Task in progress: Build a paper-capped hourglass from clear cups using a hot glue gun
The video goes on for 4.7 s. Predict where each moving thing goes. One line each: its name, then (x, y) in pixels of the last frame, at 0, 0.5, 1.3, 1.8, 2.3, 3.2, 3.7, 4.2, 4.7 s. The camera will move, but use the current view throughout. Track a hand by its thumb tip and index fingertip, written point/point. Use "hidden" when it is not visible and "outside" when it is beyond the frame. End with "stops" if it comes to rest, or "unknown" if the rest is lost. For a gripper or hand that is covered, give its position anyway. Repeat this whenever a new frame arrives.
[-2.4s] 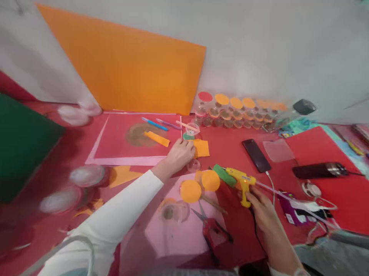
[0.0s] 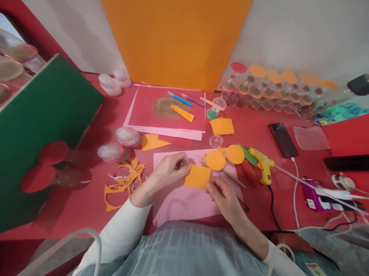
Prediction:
yellow hot glue gun: (264, 162) (264, 162) (264, 162) (264, 162) (264, 162) (264, 162) (264, 162) (262, 160) (297, 164)
left hand: (188, 166)/(182, 170) (189, 165)/(185, 170) (187, 159)/(188, 157) (187, 158)/(188, 160) (193, 180)/(200, 172) (200, 185)/(217, 176) (178, 165)/(184, 160) (200, 182)/(198, 172) (196, 179)/(197, 177)
right hand: (206, 181)/(211, 194) (206, 181)/(210, 194) (185, 202)/(189, 171) (186, 204)/(194, 172) (226, 192)/(222, 180) (241, 181)/(232, 178) (279, 175)/(275, 170) (259, 168)/(259, 168) (291, 178)/(289, 179)

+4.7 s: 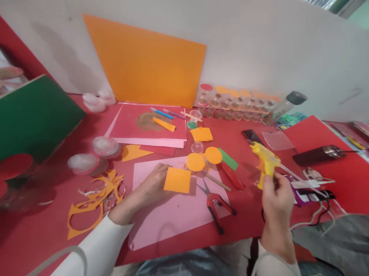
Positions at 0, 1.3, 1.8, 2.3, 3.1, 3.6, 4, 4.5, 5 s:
yellow hot glue gun: (267, 159) (215, 187) (214, 185) (216, 192) (218, 187) (220, 189) (220, 191) (220, 188) (221, 194)
right hand: (264, 172)/(266, 175) (212, 201)/(213, 207) (211, 198)/(215, 206) (213, 207)/(216, 214) (214, 201)/(219, 208) (217, 204)/(221, 211) (217, 205)/(222, 213) (217, 203)/(220, 209) (217, 209)/(219, 214)

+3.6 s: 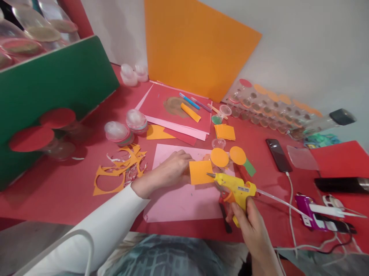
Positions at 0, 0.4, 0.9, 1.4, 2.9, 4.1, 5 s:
left hand: (190, 174)/(191, 175) (192, 175)/(193, 174) (195, 176)/(193, 173) (194, 176)/(192, 172) (195, 178)/(194, 174) (186, 182)/(187, 177) (191, 179)/(189, 176)

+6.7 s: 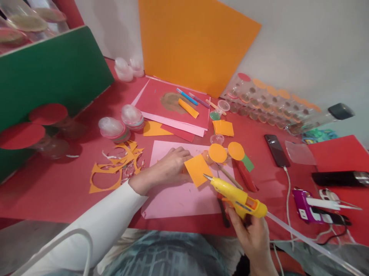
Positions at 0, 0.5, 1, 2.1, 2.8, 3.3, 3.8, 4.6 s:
yellow hot glue gun: (239, 200) (245, 208) (256, 197) (251, 198) (262, 205) (237, 200) (233, 199) (234, 192)
orange paper square: (198, 170) (201, 170) (211, 157) (214, 164) (208, 176) (199, 176) (197, 173) (198, 171)
clear cup hourglass: hidden (190, 175) (201, 167) (201, 171) (194, 174) hidden hidden hidden
left hand: (194, 176)/(191, 172) (202, 185)/(210, 171) (205, 178)/(197, 175) (203, 183)/(196, 180) (199, 183)/(202, 176) (197, 177)/(196, 178) stops
right hand: (227, 209)/(231, 203) (231, 205)/(237, 202) (236, 197)/(237, 197) (234, 197)/(234, 201) (240, 201)/(239, 215) (225, 207)/(226, 224) (221, 205)/(224, 225) (224, 199)/(225, 219)

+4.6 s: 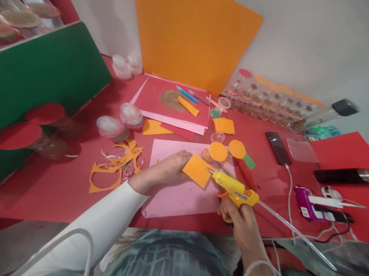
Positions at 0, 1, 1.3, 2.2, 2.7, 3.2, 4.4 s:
yellow hot glue gun: (235, 190) (235, 191) (233, 198) (234, 197) (261, 192) (272, 165) (258, 164)
orange paper square: (198, 170) (198, 171) (197, 171) (198, 170) (197, 166) (190, 147) (188, 144)
left hand: (199, 175)/(197, 178) (198, 176)/(199, 177) (195, 174)/(197, 177) (192, 170)/(194, 174) (195, 166)/(195, 169) (189, 152)/(192, 146) (191, 150)/(191, 144)
right hand: (224, 197)/(226, 217) (223, 197)/(225, 219) (221, 204)/(222, 222) (222, 204)/(223, 224) (248, 196)/(245, 212) (264, 169)/(263, 173) (259, 169)/(258, 168)

